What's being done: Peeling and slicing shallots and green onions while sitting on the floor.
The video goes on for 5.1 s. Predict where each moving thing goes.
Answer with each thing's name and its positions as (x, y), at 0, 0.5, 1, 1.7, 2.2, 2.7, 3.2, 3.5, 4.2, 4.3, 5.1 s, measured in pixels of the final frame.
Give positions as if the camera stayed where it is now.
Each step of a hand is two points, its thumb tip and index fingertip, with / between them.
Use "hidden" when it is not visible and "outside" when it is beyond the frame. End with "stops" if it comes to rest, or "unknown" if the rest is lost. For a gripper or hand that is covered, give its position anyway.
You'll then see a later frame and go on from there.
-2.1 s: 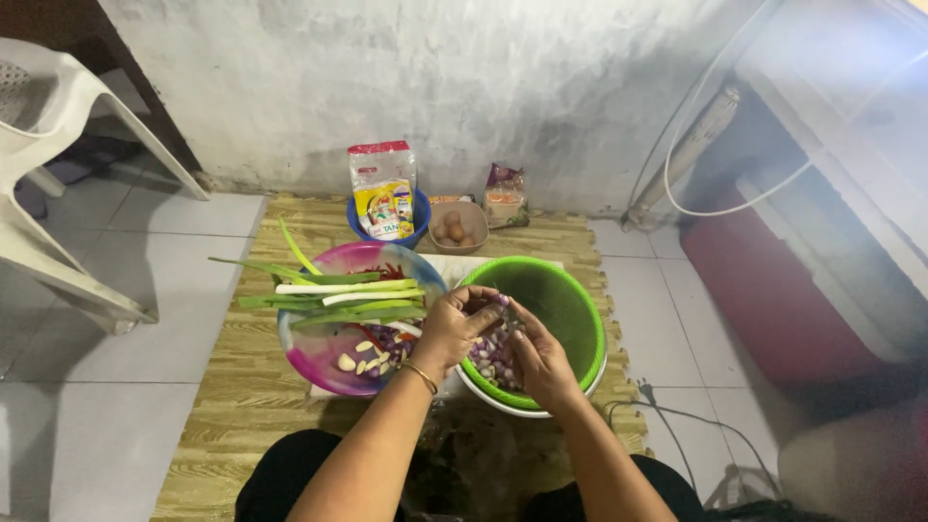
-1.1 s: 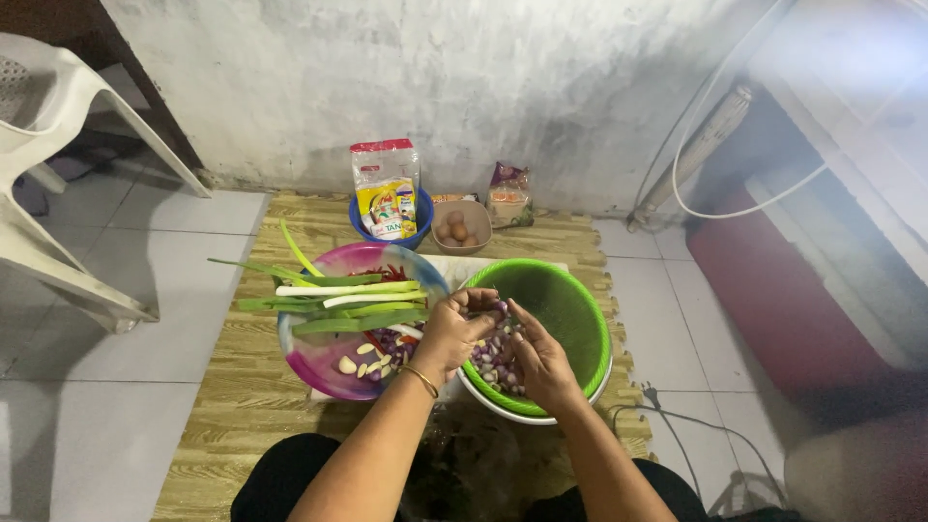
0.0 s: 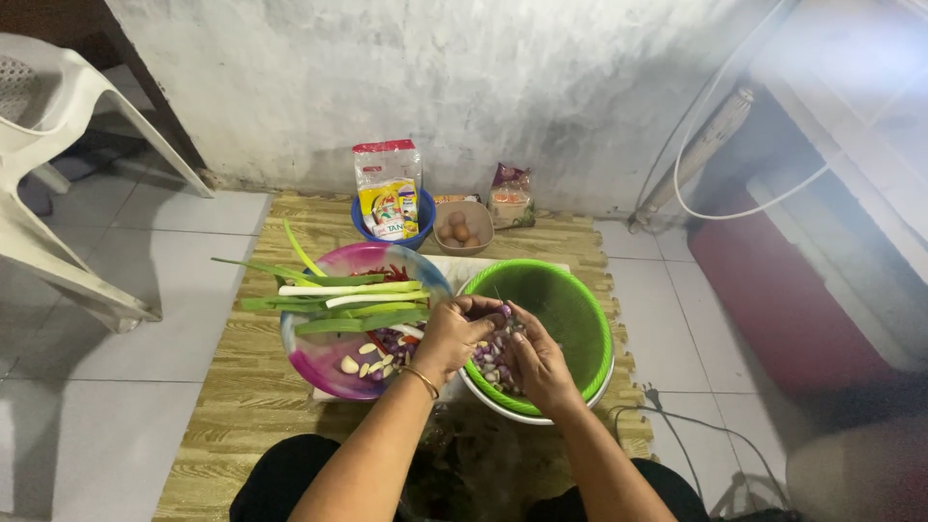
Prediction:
purple-handled knife: (513, 325) (508, 314) (513, 307) (529, 335) (518, 310) (504, 312) (505, 310) (504, 309) (508, 306) (509, 307) (525, 308)
right hand: (517, 344)/(508, 311) (518, 334)/(508, 310) (522, 326)/(509, 312) (540, 320)/(516, 311) (526, 333)/(517, 306) (519, 336)/(509, 305) (516, 332)/(503, 308) (516, 333)/(504, 313) (514, 332)/(503, 312) (514, 332)/(503, 313) (538, 318)/(519, 305)

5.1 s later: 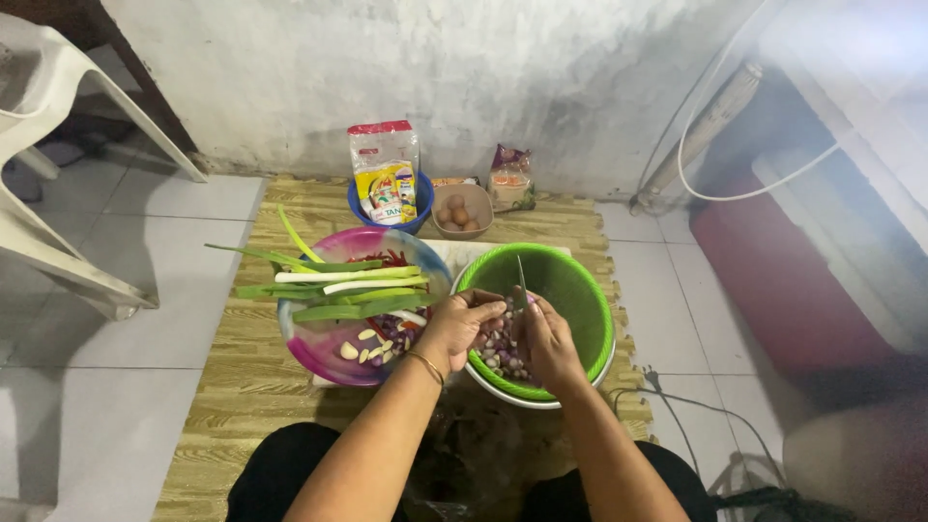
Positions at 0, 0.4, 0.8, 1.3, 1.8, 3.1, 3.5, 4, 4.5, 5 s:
purple-handled knife: (523, 293) (543, 297) (568, 311) (606, 302) (539, 305) (510, 291) (498, 285) (498, 287) (494, 283) (460, 281)
bunch of green onions: (345, 284) (345, 284) (345, 284) (345, 284) (345, 284) (336, 283) (339, 282) (336, 263) (289, 218) (332, 245)
peeled purple shallot: hidden hidden hidden (405, 265) (387, 302) hidden hidden hidden hidden hidden
left hand: (505, 306)/(498, 301) (505, 305)/(504, 299) (478, 289)/(483, 277) (419, 263)/(412, 253) (398, 308)/(396, 295) (337, 262)/(320, 300) (333, 268)/(338, 278) (349, 251)/(353, 258) (325, 218)/(320, 205) (369, 246)/(355, 228)
right hand: (538, 303)/(518, 290) (554, 300)/(537, 275) (580, 296)/(561, 274) (620, 286)/(605, 267) (547, 283)/(532, 271) (513, 296)/(501, 286) (504, 294)/(496, 283) (502, 295)/(491, 285) (500, 292)/(487, 282) (418, 318)/(446, 256)

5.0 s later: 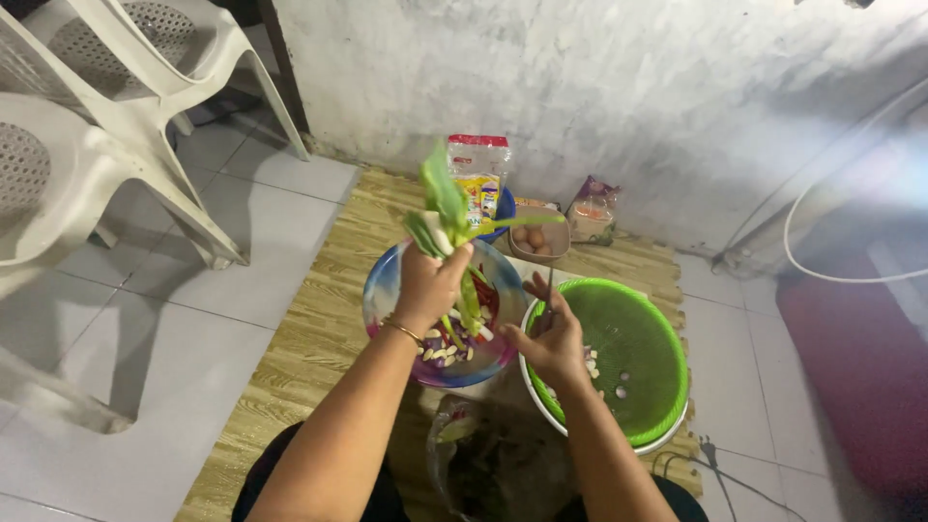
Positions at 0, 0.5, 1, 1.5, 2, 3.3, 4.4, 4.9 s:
bunch of green onions: (450, 244) (467, 236) (488, 238) (555, 231) (565, 237) (517, 230) (549, 242) (556, 241)
left hand: (471, 250)/(460, 230) (503, 249)/(487, 230) (516, 252)/(493, 227) (457, 284)/(466, 278) (461, 304)/(464, 298) (449, 312)/(456, 308) (422, 298)/(422, 313) (440, 312)/(443, 309)
right hand: (500, 329)/(539, 273) (446, 328)/(484, 239) (479, 297)/(493, 274) (526, 281)/(536, 262) (533, 298)/(541, 281) (491, 286)/(499, 266) (512, 295)/(520, 277) (512, 303)/(523, 280)

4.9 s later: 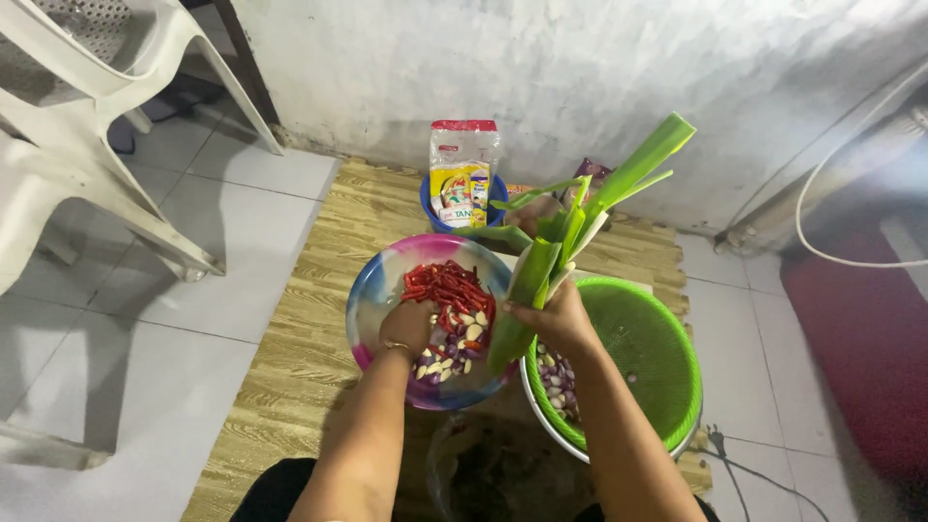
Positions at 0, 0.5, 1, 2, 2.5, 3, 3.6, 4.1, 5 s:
purple-handled knife: hidden hidden hidden hidden hidden hidden hidden (537, 302) (628, 329)
bunch of green onions: (557, 249) (578, 258) (580, 267) (581, 268) (553, 253) (419, 276) (400, 304) (413, 305) (413, 305)
peeled purple shallot: hidden hidden hidden hidden hidden hidden hidden (455, 325) (562, 355)
peeled garlic clove: hidden hidden hidden hidden hidden (410, 311) (419, 304) (459, 284) (582, 308)
peeled garlic clove: hidden hidden hidden hidden hidden hidden hidden (463, 306) (587, 344)
left hand: (430, 322)/(434, 318) (435, 288)/(438, 279) (472, 335)/(470, 327) (473, 322)/(475, 316) (460, 315)/(464, 309) (403, 317)/(410, 330) (418, 307)/(422, 313) (450, 287)/(468, 284) (572, 306)/(593, 309)
right hand: (510, 316)/(520, 289) (524, 324)/(536, 296) (526, 328)/(536, 305) (524, 328)/(536, 303) (510, 318)/(522, 292) (446, 321)/(455, 288) (445, 312)/(457, 283) (509, 312)/(500, 299) (600, 368)/(604, 311)

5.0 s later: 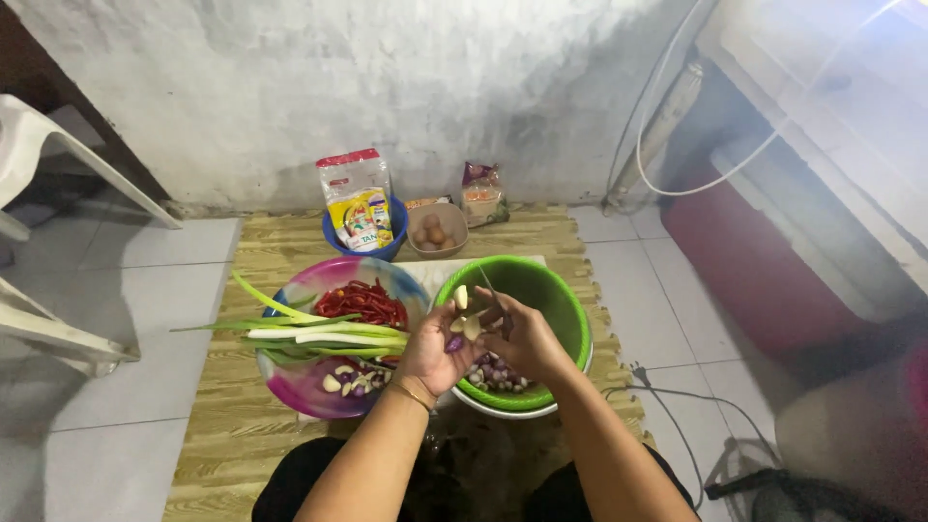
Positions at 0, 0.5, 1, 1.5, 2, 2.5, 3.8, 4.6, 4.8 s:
purple-handled knife: (499, 304) (512, 301) (530, 306) (528, 306) (488, 316) (483, 308) (481, 305) (487, 303) (488, 303)
peeled garlic clove: (461, 297) (469, 301) (465, 304) (476, 312) (481, 313) (485, 310) (489, 313) (497, 318) (499, 317)
left hand: (452, 297)/(470, 296) (464, 302)/(478, 302) (463, 310)/(463, 308) (480, 323)/(468, 313) (482, 324)/(474, 310) (485, 318)/(476, 309) (487, 321)/(478, 308) (497, 322)/(488, 318) (493, 320)/(486, 317)
right hand: (483, 345)/(475, 295) (492, 338)/(485, 299) (501, 320)/(509, 284) (503, 338)/(507, 302) (503, 333)/(489, 301) (499, 332)/(489, 304) (496, 332)/(485, 306) (496, 328)/(483, 314) (497, 327)/(484, 319)

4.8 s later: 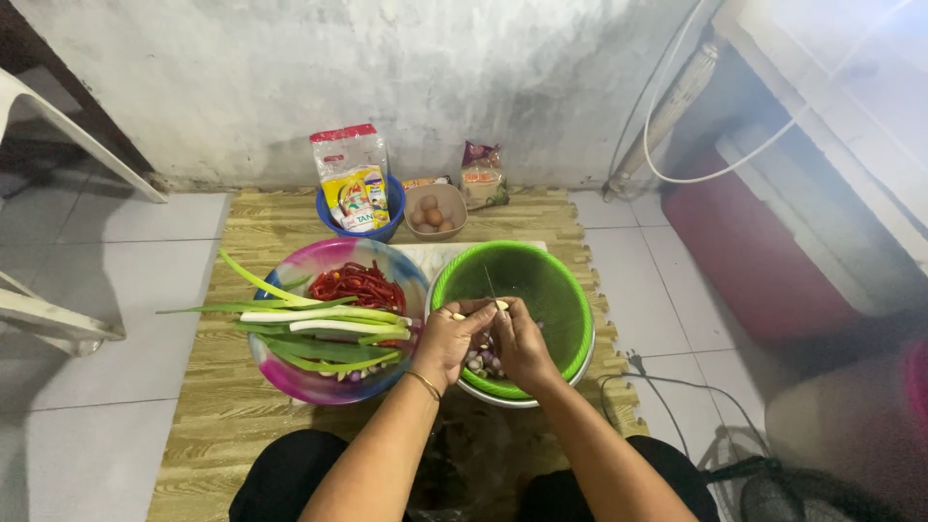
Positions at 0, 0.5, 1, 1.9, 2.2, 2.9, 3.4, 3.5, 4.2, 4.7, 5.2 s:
purple-handled knife: (492, 290) (497, 296) (484, 293) (485, 291) (486, 288) (490, 289) (503, 288) (501, 287) (516, 295) (505, 287) (489, 287)
peeled garlic clove: (502, 304) (483, 299) (486, 298) (494, 303) (494, 301) (499, 306) hidden hidden hidden hidden hidden
left hand: (496, 307)/(488, 304) (485, 306)/(477, 292) (491, 310)/(477, 298) (493, 308)/(484, 303) (493, 305)/(484, 302) (491, 304)/(485, 309) (485, 303)/(483, 303) (484, 307)/(481, 302) (485, 330)/(489, 303) (487, 303)/(480, 297) (490, 304)/(482, 298)
right hand: (500, 314)/(486, 306) (512, 311)/(496, 288) (499, 321)/(488, 289) (496, 317)/(485, 304) (496, 316)/(486, 296) (496, 314)/(484, 305) (515, 304)/(499, 293) (514, 305)/(500, 290) (500, 315)/(491, 307) (513, 309)/(497, 287) (501, 315)/(486, 289)

